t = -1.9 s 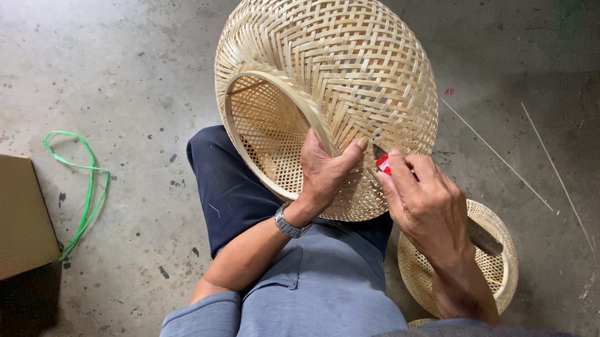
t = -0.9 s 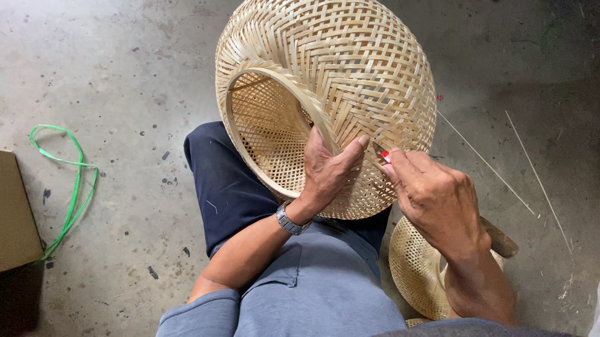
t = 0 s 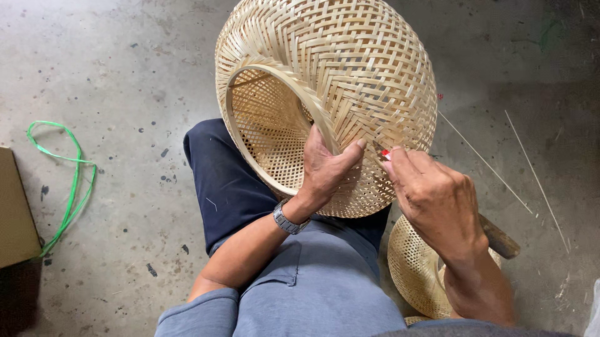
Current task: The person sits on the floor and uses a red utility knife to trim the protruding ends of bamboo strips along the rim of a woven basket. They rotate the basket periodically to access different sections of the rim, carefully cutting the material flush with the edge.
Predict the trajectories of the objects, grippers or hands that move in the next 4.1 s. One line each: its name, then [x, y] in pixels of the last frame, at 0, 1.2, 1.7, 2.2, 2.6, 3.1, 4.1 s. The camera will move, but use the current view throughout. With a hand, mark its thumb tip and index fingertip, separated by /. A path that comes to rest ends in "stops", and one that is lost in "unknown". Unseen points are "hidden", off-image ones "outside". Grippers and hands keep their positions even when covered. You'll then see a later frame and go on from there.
red utility knife: [385, 154] [391, 154] [385, 147] [384, 144] [395, 147] [392, 141] [386, 137]
right hand: [386, 168]/[395, 157] [392, 164]/[395, 153] [386, 159]/[396, 157] [387, 156]/[394, 151] [397, 154]/[406, 154] [396, 149]/[407, 151] [391, 145]/[409, 142]

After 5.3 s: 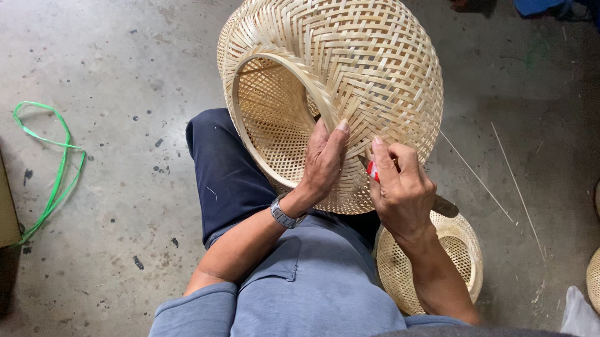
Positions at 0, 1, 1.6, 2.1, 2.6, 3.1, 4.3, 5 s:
large woven bamboo basket: [333, 101] [332, 100] [334, 100] [334, 98] [355, 113] stops
red utility knife: [372, 169] [380, 155] [416, 178] [448, 156] [422, 172] [410, 171] stops
left hand: [343, 125]/[349, 115] [359, 138]/[352, 120] [361, 142]/[350, 114] [359, 130]/[347, 99] [368, 140]/[365, 104] [367, 148]/[358, 105] [367, 154]/[351, 123] [370, 153]/[352, 125]
right hand: [378, 168]/[376, 137] [376, 155]/[381, 138] [396, 162]/[400, 150] [436, 148]/[439, 133] [415, 183]/[426, 153] [411, 183]/[401, 158] [414, 186]/[397, 159] [414, 188]/[398, 160]

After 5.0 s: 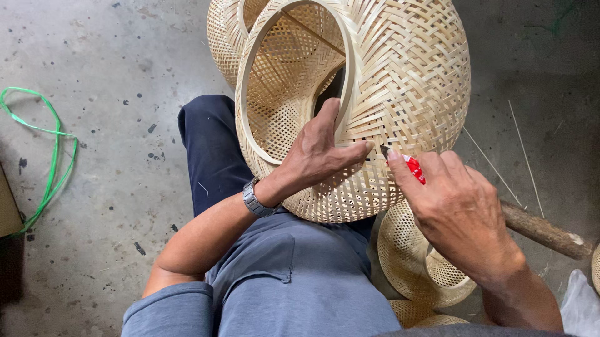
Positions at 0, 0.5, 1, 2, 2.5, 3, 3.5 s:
large woven bamboo basket: [352, 101] [352, 99] [344, 99] [333, 98] stops
red utility knife: [410, 167] [410, 166] [397, 156] [391, 152] [391, 149] [388, 149] [386, 149]
right hand: [415, 184]/[399, 153] [413, 178]/[397, 152] [407, 174]/[411, 162] [393, 164]/[402, 156] [391, 163]/[400, 161] [391, 162]/[397, 160] [392, 166]/[398, 168]

